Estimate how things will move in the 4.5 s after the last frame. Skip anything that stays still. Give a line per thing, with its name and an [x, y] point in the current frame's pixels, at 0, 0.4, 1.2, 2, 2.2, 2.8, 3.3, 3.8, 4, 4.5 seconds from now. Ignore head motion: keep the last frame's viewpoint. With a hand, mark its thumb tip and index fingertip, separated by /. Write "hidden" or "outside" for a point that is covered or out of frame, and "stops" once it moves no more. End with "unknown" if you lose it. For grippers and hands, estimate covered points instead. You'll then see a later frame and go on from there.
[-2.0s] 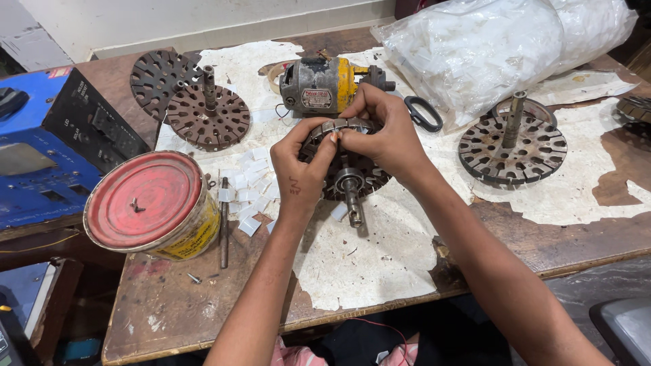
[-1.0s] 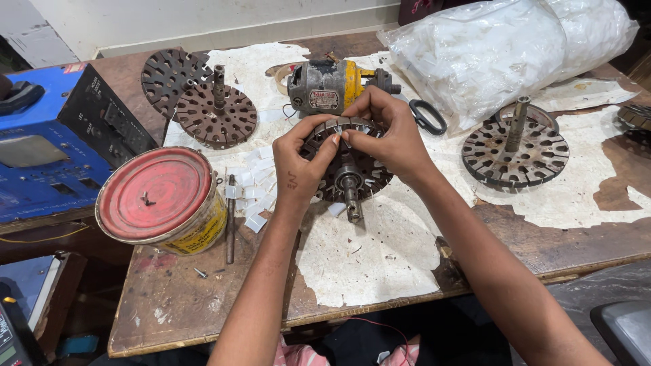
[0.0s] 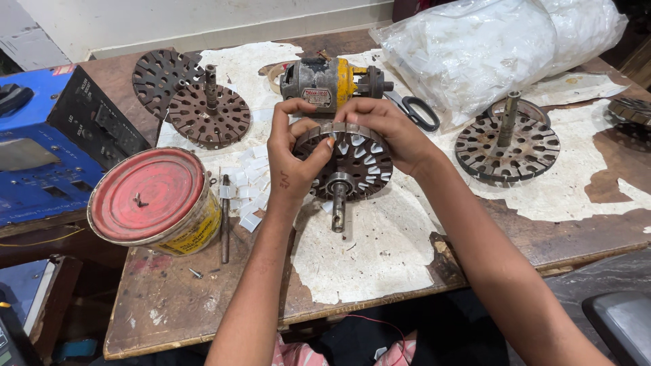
slotted metal stator with shaft and white inserts: [343, 168] [342, 169] [340, 164] [340, 163] [337, 161] [328, 162] stops
left hand: [330, 141]/[309, 108] [329, 146]/[308, 123] [328, 138]/[326, 118] [326, 136]/[330, 124] [321, 134]/[330, 118] [313, 129]/[311, 124] [318, 128]/[320, 113] stops
right hand: [349, 117]/[341, 124] [342, 128]/[338, 128] [344, 117]/[337, 117] [366, 142]/[359, 134] [361, 135]/[358, 123] [332, 118]/[334, 115] [333, 125]/[334, 117] [334, 129]/[338, 116] stops

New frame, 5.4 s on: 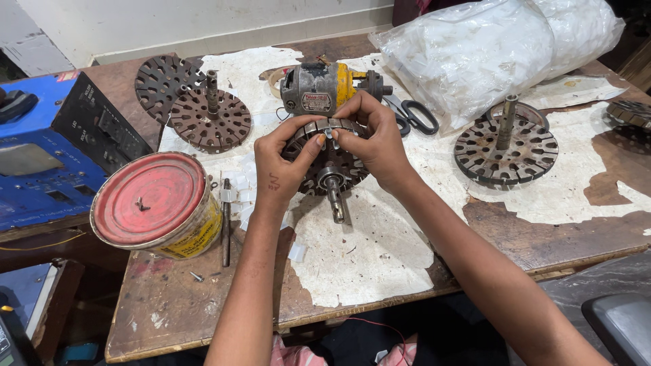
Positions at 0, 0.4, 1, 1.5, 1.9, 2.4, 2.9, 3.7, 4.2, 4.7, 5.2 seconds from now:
slotted metal stator with shaft and white inserts: [328, 163] [328, 162] [330, 163] [330, 162] [328, 162] [331, 164] [333, 161] [339, 163] [328, 165] [311, 155] [304, 157]
small white insulation piece: [329, 133] [329, 132] [328, 134] [330, 132] [328, 132] [331, 135] hidden hidden [352, 83] hidden hidden
left hand: [323, 137]/[322, 120] [324, 138]/[322, 117] [322, 140]/[324, 118] [323, 135]/[322, 121] [321, 137]/[321, 117] [322, 140]/[309, 116] [331, 136]/[319, 125] [342, 145]/[326, 128] [329, 143]/[312, 134] [288, 126]/[275, 137] [278, 126]/[268, 141]
right hand: [332, 136]/[342, 122] [335, 133]/[349, 111] [336, 142]/[338, 119] [336, 140]/[337, 118] [334, 139]/[337, 120] [339, 133]/[331, 116] [348, 114]/[334, 117] [350, 117]/[350, 125] [351, 72]/[350, 79] [347, 128]/[349, 125] [320, 117]/[312, 117]

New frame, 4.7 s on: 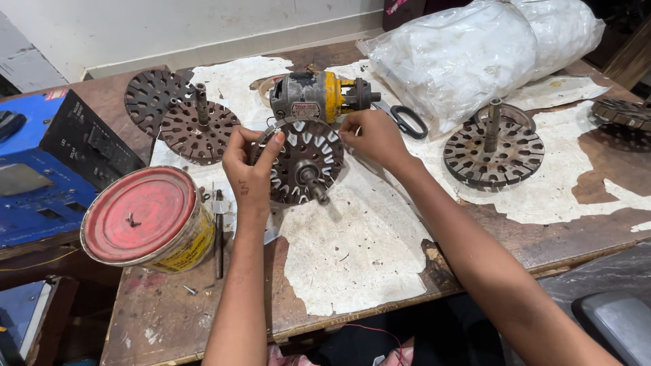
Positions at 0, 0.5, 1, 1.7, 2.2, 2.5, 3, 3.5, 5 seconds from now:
slotted metal stator with shaft and white inserts: [303, 163] [297, 164] [310, 162] [313, 163] [314, 165] [314, 168] [316, 169] [317, 168] [331, 170]
left hand: [279, 135]/[267, 146] [269, 135]/[260, 150] [294, 137]/[294, 132] [297, 137]/[297, 135] [301, 139]/[296, 139] [301, 140]/[295, 145] [302, 139]/[296, 136] [304, 144]/[298, 136] [326, 149]/[314, 136]
right hand: [339, 134]/[341, 131] [311, 124]/[303, 124] [316, 124]/[319, 121] [311, 132]/[320, 129] [312, 136]/[326, 134] [311, 141]/[326, 136] [312, 138]/[330, 134] [309, 139]/[332, 135] [337, 124]/[330, 130]

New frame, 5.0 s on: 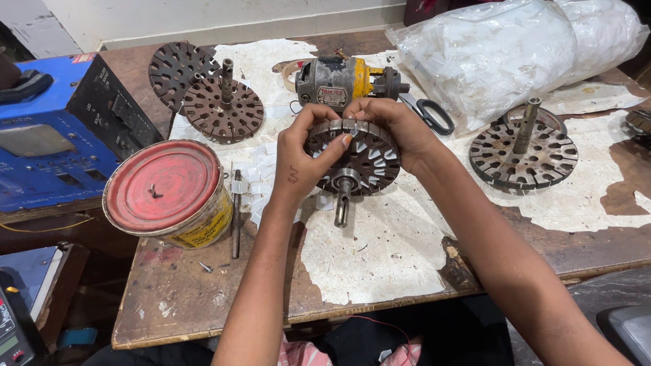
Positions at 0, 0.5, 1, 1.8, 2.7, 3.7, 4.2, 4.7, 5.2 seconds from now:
slotted metal stator with shaft and white inserts: [350, 161] [345, 162] [347, 165] [345, 166] [341, 159] [320, 145] [334, 154] stops
left hand: [347, 138]/[335, 124] [333, 136]/[333, 128] [335, 140]/[334, 130] [328, 143]/[328, 137] [318, 132]/[315, 133] [289, 111]/[287, 121] [320, 121]/[318, 124] [323, 124]/[317, 130] [330, 127]/[321, 127]
right hand: [360, 113]/[352, 119] [355, 101]/[350, 126] [356, 119]/[355, 129] [349, 128]/[347, 133] [366, 130]/[366, 126] [338, 131]/[337, 122] [341, 120]/[348, 124] [340, 121]/[338, 115] [343, 127]/[351, 123]

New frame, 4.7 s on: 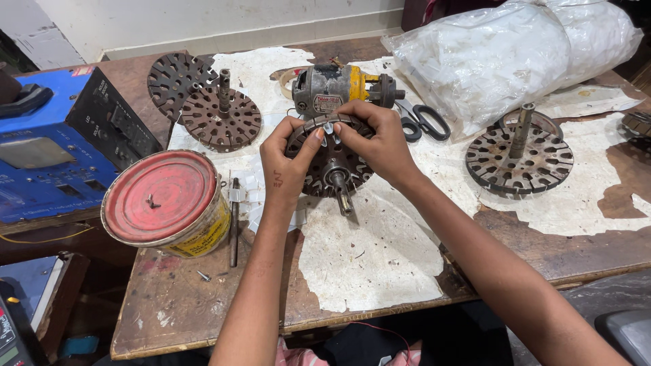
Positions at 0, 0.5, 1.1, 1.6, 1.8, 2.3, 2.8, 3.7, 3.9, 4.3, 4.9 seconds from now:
right hand: [337, 127]/[335, 121] [340, 133]/[348, 129] [337, 135]/[343, 124] [336, 139]/[338, 122] [337, 136]/[337, 125] [336, 138]/[342, 131] [335, 136]/[350, 134] [336, 131]/[344, 124] stops

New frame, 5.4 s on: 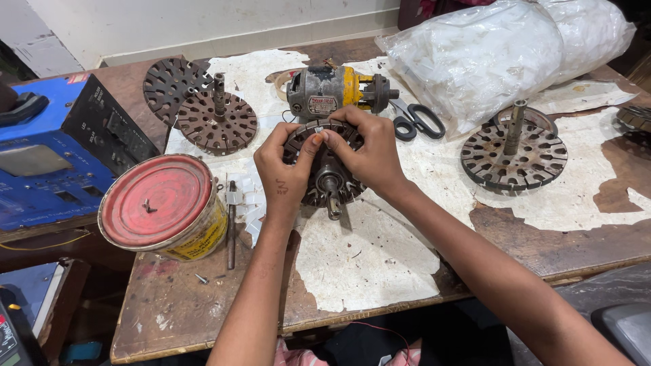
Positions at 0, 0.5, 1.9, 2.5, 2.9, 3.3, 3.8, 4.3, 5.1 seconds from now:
left hand: [320, 133]/[309, 136] [324, 140]/[315, 139] [317, 139]/[311, 152] [326, 134]/[316, 143] [312, 129]/[304, 139] [320, 135]/[309, 141] [322, 126]/[305, 130] [325, 131]/[314, 127] [321, 133]/[316, 116]
right hand: [324, 135]/[330, 124] [352, 105]/[336, 129] [336, 131]/[331, 141] [340, 136]/[323, 122] [327, 132]/[316, 116] [337, 137]/[324, 121] [331, 130]/[327, 114] [339, 137]/[327, 116] [331, 134]/[326, 112]

